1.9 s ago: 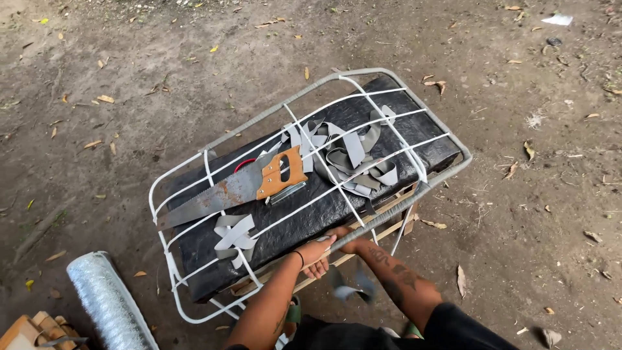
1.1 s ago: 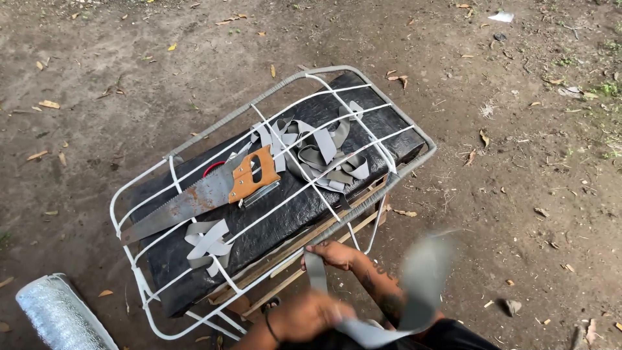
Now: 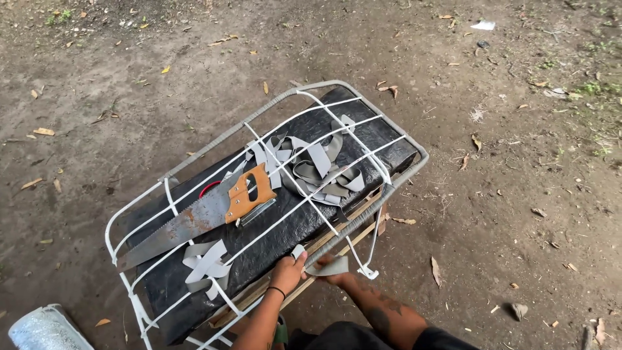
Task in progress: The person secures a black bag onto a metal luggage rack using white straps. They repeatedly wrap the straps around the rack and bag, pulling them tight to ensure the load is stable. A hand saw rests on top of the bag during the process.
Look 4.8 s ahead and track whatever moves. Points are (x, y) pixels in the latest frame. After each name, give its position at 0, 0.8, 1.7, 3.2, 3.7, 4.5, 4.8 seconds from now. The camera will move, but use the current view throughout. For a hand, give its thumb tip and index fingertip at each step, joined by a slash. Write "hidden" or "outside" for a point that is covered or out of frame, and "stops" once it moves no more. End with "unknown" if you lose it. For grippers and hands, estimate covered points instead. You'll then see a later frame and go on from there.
grey webbing strap: (326, 265) (303, 292) (294, 307) (325, 280) (289, 261) (326, 313) (333, 319)
left hand: (305, 252)/(305, 279) (336, 344)/(333, 342) (286, 252)/(286, 275) (284, 256)/(282, 273) (294, 254)/(297, 272) (286, 253)/(283, 280) (290, 258)/(282, 282)
right hand: (315, 271)/(317, 275) (295, 264)/(308, 278) (289, 260)/(290, 263) (306, 281)/(315, 295) (285, 257)/(282, 261) (293, 276)/(309, 281) (294, 291)/(306, 302)

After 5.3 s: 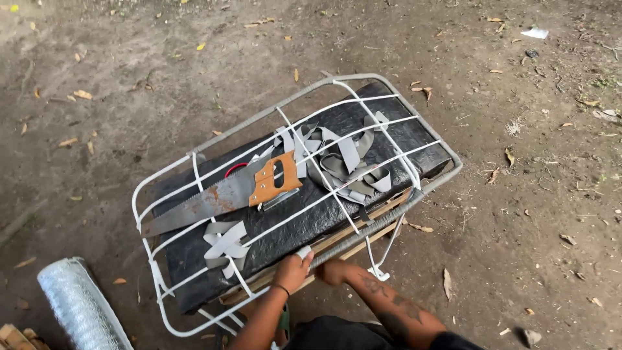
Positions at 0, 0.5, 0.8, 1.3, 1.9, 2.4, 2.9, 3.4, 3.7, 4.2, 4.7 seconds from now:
grey webbing strap: (305, 254) (320, 304) (331, 309) (315, 261) (299, 257) (330, 302) (313, 286) (302, 261) (291, 258) (316, 314) (302, 298)
left hand: (313, 253)/(305, 276) (308, 294)/(318, 306) (297, 255)/(295, 268) (308, 249)/(306, 281) (304, 263)/(294, 278) (307, 289)/(302, 277) (302, 277)/(295, 285) (305, 251)/(304, 276) (304, 260)/(299, 269) (301, 264)/(297, 272) (303, 254)/(301, 284)
right hand: (329, 279)/(327, 281) (305, 266)/(309, 277) (308, 271)/(321, 281) (290, 246)/(297, 252) (320, 270)/(315, 283) (310, 267)/(315, 278) (312, 283)/(315, 294) (300, 254)/(297, 251) (302, 263)/(299, 285) (300, 273)/(310, 287) (291, 257)/(298, 266)

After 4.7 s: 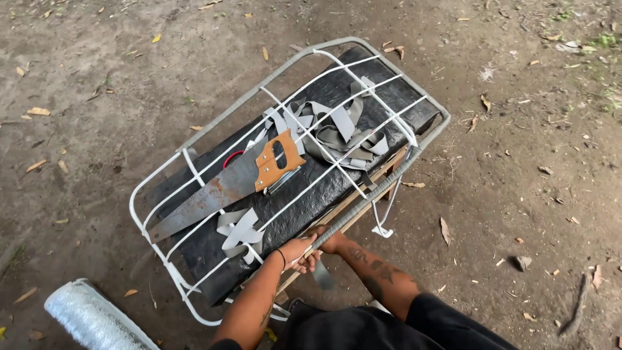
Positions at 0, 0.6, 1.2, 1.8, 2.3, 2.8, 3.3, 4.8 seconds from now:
grey webbing strap: (322, 272) (332, 276) (329, 271) (299, 248) (329, 274) (302, 235) (329, 270) (317, 266)
left hand: (315, 232)/(318, 260) (321, 279)/(323, 283) (314, 231)/(313, 263) (316, 263)/(313, 264) (308, 237)/(305, 253) (310, 235)/(308, 258) (305, 253)/(305, 251) (305, 254)/(305, 249)
right hand: (304, 236)/(312, 244) (307, 246)/(310, 262) (309, 251)/(312, 258) (309, 234)/(310, 254) (320, 262)/(329, 275) (315, 253)/(318, 260) (308, 253)/(311, 269) (305, 259)/(318, 274)

